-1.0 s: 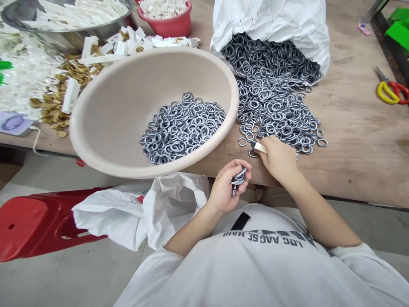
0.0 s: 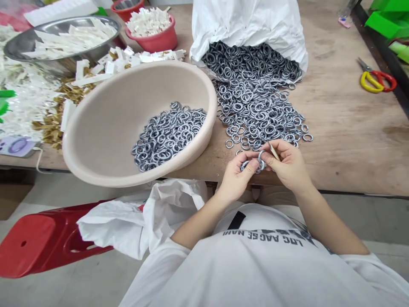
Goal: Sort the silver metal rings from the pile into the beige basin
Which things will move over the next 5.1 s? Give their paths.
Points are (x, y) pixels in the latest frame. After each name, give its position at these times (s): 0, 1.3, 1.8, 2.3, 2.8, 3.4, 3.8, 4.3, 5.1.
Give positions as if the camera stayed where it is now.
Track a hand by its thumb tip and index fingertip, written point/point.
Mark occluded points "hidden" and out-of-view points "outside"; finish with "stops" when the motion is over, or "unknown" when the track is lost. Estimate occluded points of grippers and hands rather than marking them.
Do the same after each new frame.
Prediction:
small blade with white handle: (273, 151) (262, 165) (263, 162) (255, 173) (255, 174) (264, 171) (263, 171) (269, 166) (260, 169)
bunch of silver rings: (246, 166) (238, 171) (240, 174) (240, 174) (241, 174) (241, 176) (241, 173) stops
silver metal ring: (262, 159) (247, 169) (244, 170) (243, 169) (244, 171) (245, 174) (245, 172) hidden hidden
left hand: (260, 159)/(257, 157) (246, 160)/(247, 168) (242, 158)/(245, 169) (242, 159)/(244, 170) (244, 161)/(245, 172) (243, 165)/(245, 175) (241, 165)/(245, 170) (243, 165)/(251, 160) (243, 164)/(246, 170)
right hand: (260, 155)/(261, 151) (247, 172)/(249, 159) (253, 168)/(257, 171) (244, 179)/(261, 182) (245, 180)/(262, 184) (252, 177)/(258, 172) (248, 173)/(254, 175) (254, 165)/(258, 165) (247, 174)/(251, 172)

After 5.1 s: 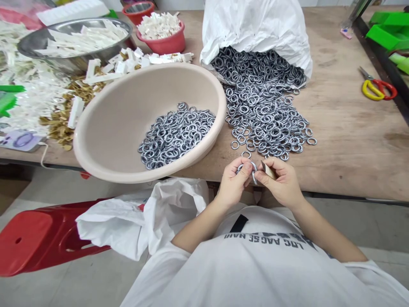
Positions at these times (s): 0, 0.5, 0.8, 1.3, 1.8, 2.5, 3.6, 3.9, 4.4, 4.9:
small blade with white handle: (268, 170) (269, 166) (269, 167) (266, 167) (260, 167) (259, 166) (258, 167) (258, 166) (257, 166) (266, 165)
right hand: (255, 174)/(258, 172) (258, 171)/(259, 169) (259, 171)/(258, 168) (257, 172)/(257, 166) (258, 172)/(257, 167) (258, 171)/(256, 166) (258, 172)/(255, 167) (258, 171)/(255, 166) (257, 170)/(255, 166) (262, 171)/(261, 161)

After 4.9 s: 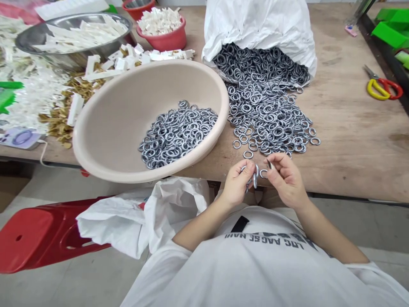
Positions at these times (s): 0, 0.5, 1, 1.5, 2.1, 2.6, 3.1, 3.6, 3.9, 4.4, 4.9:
small blade with white handle: (270, 165) (271, 167) (265, 175) (266, 164) (278, 170) (280, 165) (274, 172) (273, 167) (272, 168) (270, 172) (269, 173)
bunch of silver rings: (251, 177) (253, 179) (253, 178) (256, 180) (247, 169) (250, 174) (249, 172) (250, 177) (249, 175) (249, 171) (250, 171)
left hand: (254, 163)/(255, 174) (258, 167)/(260, 176) (257, 165)/(256, 174) (260, 168)/(259, 178) (253, 159)/(255, 163) (263, 170)/(263, 169) (259, 169)/(259, 168) (260, 174)/(263, 173) (259, 170)/(260, 170) (257, 167)/(258, 168) (253, 164)/(255, 166)
right hand: (266, 171)/(264, 162) (259, 171)/(258, 170) (261, 181)/(264, 185) (266, 168)/(270, 178) (265, 168)/(265, 176) (267, 168)/(267, 174) (262, 174)/(261, 173) (264, 169)/(266, 177) (261, 172)/(263, 175) (260, 175)/(260, 171) (259, 175)/(258, 173)

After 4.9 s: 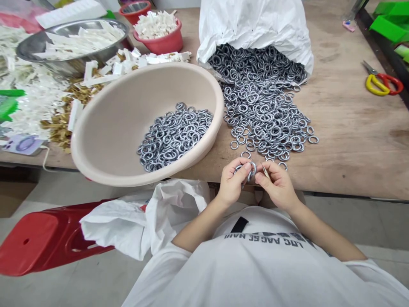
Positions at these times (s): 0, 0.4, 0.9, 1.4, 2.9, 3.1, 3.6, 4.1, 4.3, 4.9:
small blade with white handle: (266, 173) (263, 173) (260, 174) (261, 170) (268, 166) (273, 164) (273, 166) (274, 168) (275, 168) (274, 172)
left hand: (250, 165)/(252, 166) (250, 164)/(252, 168) (250, 164)/(253, 169) (251, 164)/(252, 170) (250, 164)/(252, 168) (250, 163)/(252, 168) (248, 162)/(249, 169) (257, 165)/(257, 168) (260, 168)/(258, 171) (261, 169)/(260, 174)
right hand: (256, 176)/(255, 174) (255, 178)/(254, 178) (255, 180)/(251, 180) (259, 175)/(256, 178) (265, 170)/(262, 176) (273, 164)/(266, 172) (274, 165)/(267, 172) (272, 164)/(269, 166) (263, 169)/(265, 172) (260, 179)/(262, 177)

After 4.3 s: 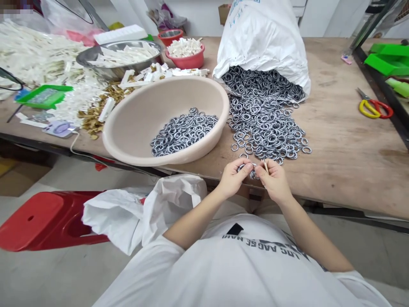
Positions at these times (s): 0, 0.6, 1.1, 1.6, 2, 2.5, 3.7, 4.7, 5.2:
small blade with white handle: (266, 167) (264, 171) (270, 172) (268, 176) (270, 174) (266, 178) (268, 167) (261, 162) (243, 161)
bunch of silver rings: (246, 169) (246, 171) (209, 147) hidden hidden hidden hidden hidden hidden
silver metal ring: hidden (251, 175) (215, 191) hidden hidden hidden hidden (254, 165) (219, 161)
left hand: (253, 165)/(252, 170) (253, 166)/(253, 173) (222, 136)/(226, 140) (207, 118)/(202, 121) (255, 212)/(254, 208) (239, 191)/(240, 184) (261, 168)/(265, 170) (258, 165)/(254, 177) (220, 160)/(223, 156)
right hand: (255, 167)/(257, 171) (251, 174)/(254, 174) (265, 162)/(262, 167) (264, 163)/(260, 167) (264, 163)/(260, 168) (258, 180)/(258, 179) (259, 168)/(255, 166) (262, 162)/(264, 172) (245, 163)/(246, 163)

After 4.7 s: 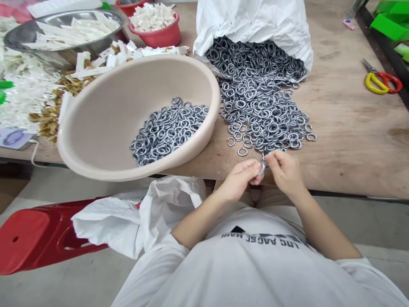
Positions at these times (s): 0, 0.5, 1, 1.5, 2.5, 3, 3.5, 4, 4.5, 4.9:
small blade with white handle: (265, 158) (243, 158) (259, 172) (260, 168) (273, 166) (279, 169) (274, 170) (256, 181) (267, 168) (275, 170)
silver metal ring: (261, 168) (216, 166) hidden hidden hidden hidden hidden hidden hidden hidden
silver metal ring: hidden hidden hidden hidden hidden (265, 175) (255, 177) (250, 172) (240, 171) hidden
silver metal ring: hidden hidden hidden hidden hidden hidden hidden (267, 168) (263, 174) (260, 178)
left hand: (263, 164)/(258, 177) (217, 162)/(219, 155) (246, 167)/(248, 178) (252, 165)/(251, 180) (244, 165)/(250, 171) (262, 175)/(258, 175) (255, 169)/(252, 184) (251, 164)/(248, 178) (241, 167)/(244, 172) (254, 173)/(256, 174)
right hand: (266, 159)/(268, 168) (246, 160)/(246, 158) (247, 176)/(244, 165) (253, 174)/(253, 167) (267, 170)/(271, 164) (265, 168)/(269, 174) (262, 174)/(261, 172) (249, 186)/(261, 192) (265, 169)/(268, 166) (265, 168)/(264, 176)

